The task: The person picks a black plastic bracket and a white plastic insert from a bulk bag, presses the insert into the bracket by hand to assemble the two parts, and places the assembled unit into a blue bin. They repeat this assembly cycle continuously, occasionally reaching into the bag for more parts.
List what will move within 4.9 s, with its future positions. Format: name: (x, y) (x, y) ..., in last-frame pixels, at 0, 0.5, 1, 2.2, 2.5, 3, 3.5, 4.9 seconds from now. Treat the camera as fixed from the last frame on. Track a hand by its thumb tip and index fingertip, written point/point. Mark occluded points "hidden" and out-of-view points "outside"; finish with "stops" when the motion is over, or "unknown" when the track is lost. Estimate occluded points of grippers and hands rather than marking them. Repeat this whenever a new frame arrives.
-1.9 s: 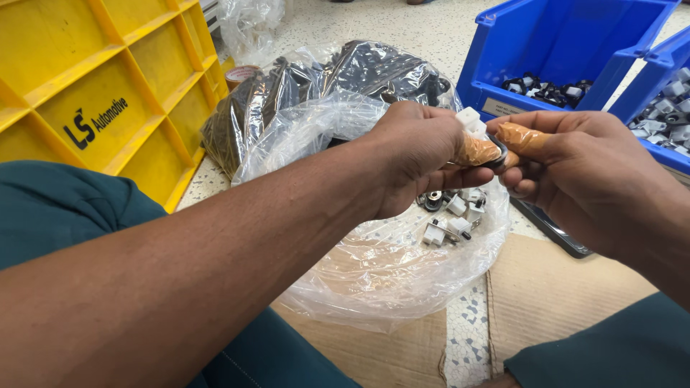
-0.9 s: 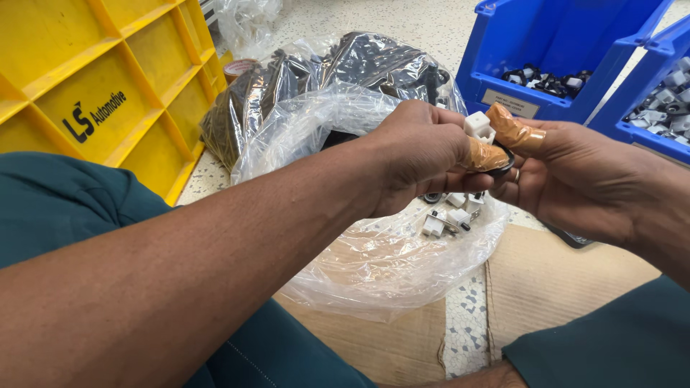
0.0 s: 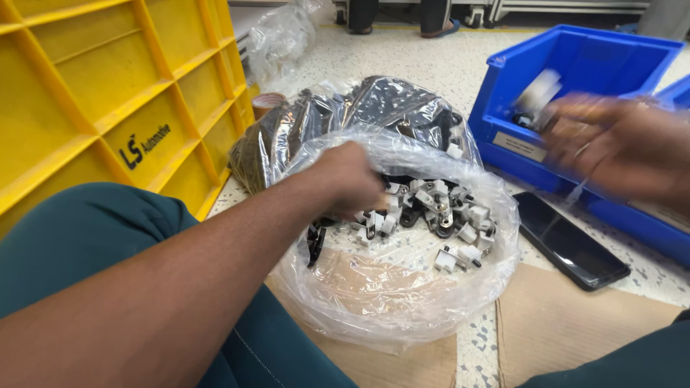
black plastic bracket: hidden hidden (417, 205) (499, 174) (476, 180) (486, 197) (489, 182) (508, 205)
white plastic insert: (445, 260) (446, 261) (472, 211) (508, 210) (509, 174) (515, 167) (499, 161) (523, 189)
left hand: (382, 202)/(370, 189) (329, 228)/(332, 219) (420, 206)/(426, 208) (474, 185)/(484, 166) (463, 159)/(471, 194) (465, 184)/(470, 174) (467, 164)/(476, 158) (502, 163)/(508, 181)
right hand: (525, 113)/(495, 114) (441, 272)/(428, 247) (466, 218)/(449, 198) (512, 188)/(484, 191) (503, 184)/(491, 169) (508, 179)/(501, 165) (524, 177)/(503, 169) (528, 160)/(499, 154)

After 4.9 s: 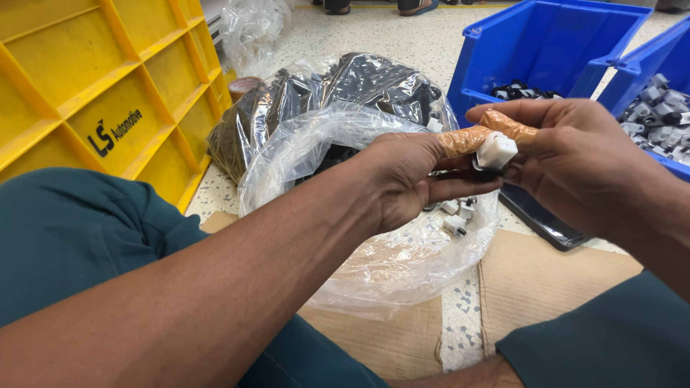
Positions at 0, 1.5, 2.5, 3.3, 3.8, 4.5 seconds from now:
black plastic bracket: (486, 172) (461, 167) (488, 170) hidden hidden hidden
white plastic insert: (496, 151) (440, 135) (468, 136) hidden hidden hidden
white plastic insert: (455, 225) (455, 225) (455, 225) (455, 225) (440, 234) (441, 233)
left hand: (478, 131)/(485, 149) (456, 154)/(465, 161) (471, 160)/(474, 160) (358, 160)/(358, 155) (341, 181)/(341, 169) (316, 199)/(326, 153)
right hand: (503, 127)/(476, 123) (468, 135)/(452, 153) (483, 140)/(463, 129) (472, 165)/(462, 152) (440, 255)/(426, 235) (439, 250)/(421, 236)

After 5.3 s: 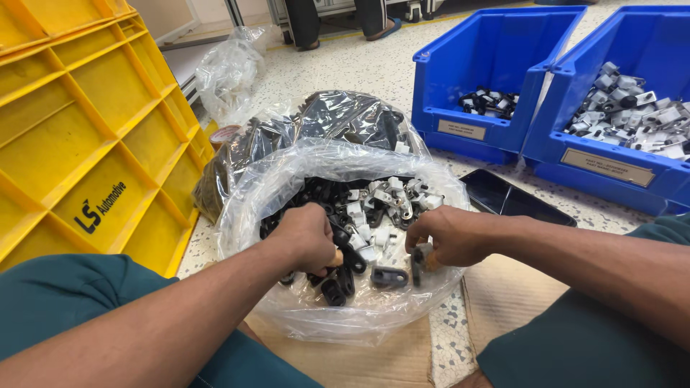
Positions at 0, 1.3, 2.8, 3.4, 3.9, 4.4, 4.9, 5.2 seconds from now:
black plastic bracket: (347, 259) (400, 186) (427, 147) (421, 171) (421, 155) (435, 169) (442, 164) (451, 175)
white plastic insert: (423, 251) (424, 160) (439, 176) (425, 142) (413, 135) (424, 153) (440, 148) (444, 158)
left hand: (332, 255)/(324, 253) (398, 179)/(394, 185) (409, 145)/(425, 131) (403, 165)/(410, 151) (401, 145)/(415, 131) (414, 146)/(435, 155) (419, 142)/(431, 146) (430, 148)/(444, 154)
right hand: (431, 267)/(409, 250) (447, 171)/(434, 154) (447, 149)/(430, 159) (449, 156)/(433, 137) (448, 146)/(429, 146) (448, 125)/(430, 140) (459, 139)/(438, 128) (446, 127)/(427, 141)

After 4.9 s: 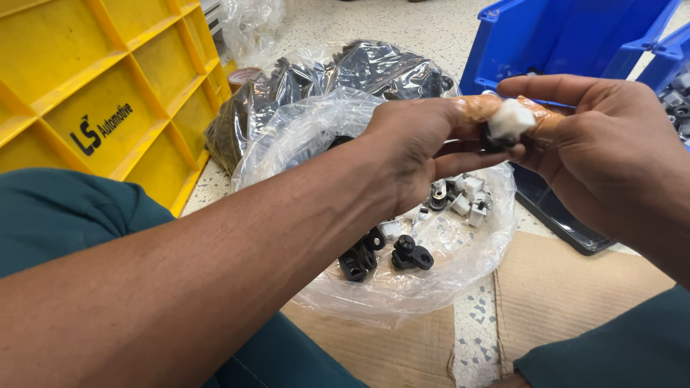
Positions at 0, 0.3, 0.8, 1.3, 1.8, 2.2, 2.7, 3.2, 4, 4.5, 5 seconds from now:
black plastic bracket: (497, 141) (507, 155) (507, 174) (476, 131) (472, 141) (496, 132) (508, 153) (494, 167) hidden hidden hidden
white plastic insert: (510, 120) (513, 131) (517, 149) (489, 111) (439, 119) (465, 109) (484, 122) (483, 124) hidden hidden hidden
left hand: (478, 110)/(488, 119) (493, 119)/(503, 129) (499, 133)/(505, 144) (480, 100)/(482, 135) (463, 133)/(472, 141) (465, 125)/(482, 129) (489, 138)/(497, 146) (498, 145)/(498, 156) (422, 187)/(421, 164) (406, 252)/(421, 238) (400, 254)/(417, 242)
right hand: (526, 115)/(502, 99) (516, 98)/(483, 112) (516, 117)/(477, 121) (511, 106)/(486, 120) (498, 101)/(466, 129) (507, 113)/(491, 113) (502, 123)/(478, 119) (501, 113)/(465, 121) (556, 88)/(538, 97) (536, 213)/(574, 196) (531, 219)/(568, 189)

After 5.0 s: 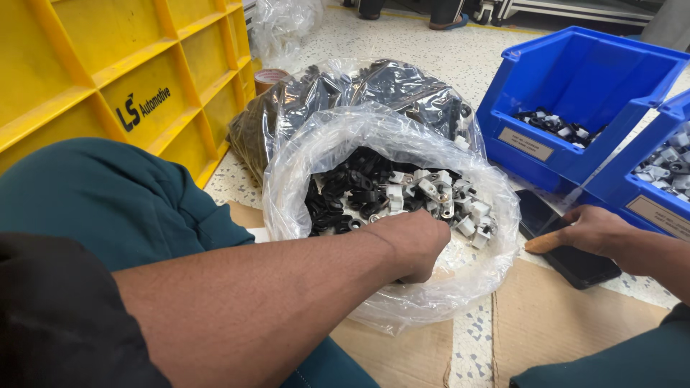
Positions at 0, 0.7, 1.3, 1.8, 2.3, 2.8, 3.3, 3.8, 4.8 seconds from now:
right hand: (527, 250)/(565, 227) (523, 246)/(554, 236) (523, 236)/(563, 239) (521, 239)/(563, 236) (520, 237)/(564, 238) (518, 235)/(560, 241) (536, 233)/(558, 235) stops

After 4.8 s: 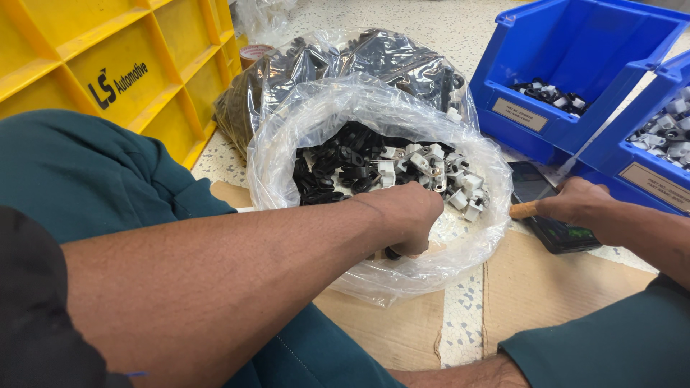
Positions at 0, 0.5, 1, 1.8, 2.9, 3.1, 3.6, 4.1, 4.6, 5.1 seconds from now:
black plastic bracket: hidden hidden hidden (412, 136) (449, 146) (451, 148) (456, 129) (458, 133) (466, 124) (482, 141)
white plastic insert: hidden hidden hidden (473, 211) (469, 179) (478, 161) (488, 136) (480, 144) (487, 128) (479, 164)
left hand: (404, 242)/(414, 230) (401, 241)/(411, 234) (419, 213)/(419, 200) (424, 116)/(424, 132) (444, 159)/(450, 150) (446, 161)/(450, 148) (449, 148)/(450, 123) (444, 156)/(453, 137) (450, 132)/(461, 127) (466, 127)/(465, 122)
right hand: (531, 210)/(554, 208) (530, 211)/(553, 206) (533, 212)/(554, 208) (479, 223)/(464, 208) (472, 190)/(469, 164) (489, 175)/(473, 160) (502, 158)/(487, 133) (498, 157)/(473, 145) (500, 142)/(482, 128) (505, 144)/(483, 138)

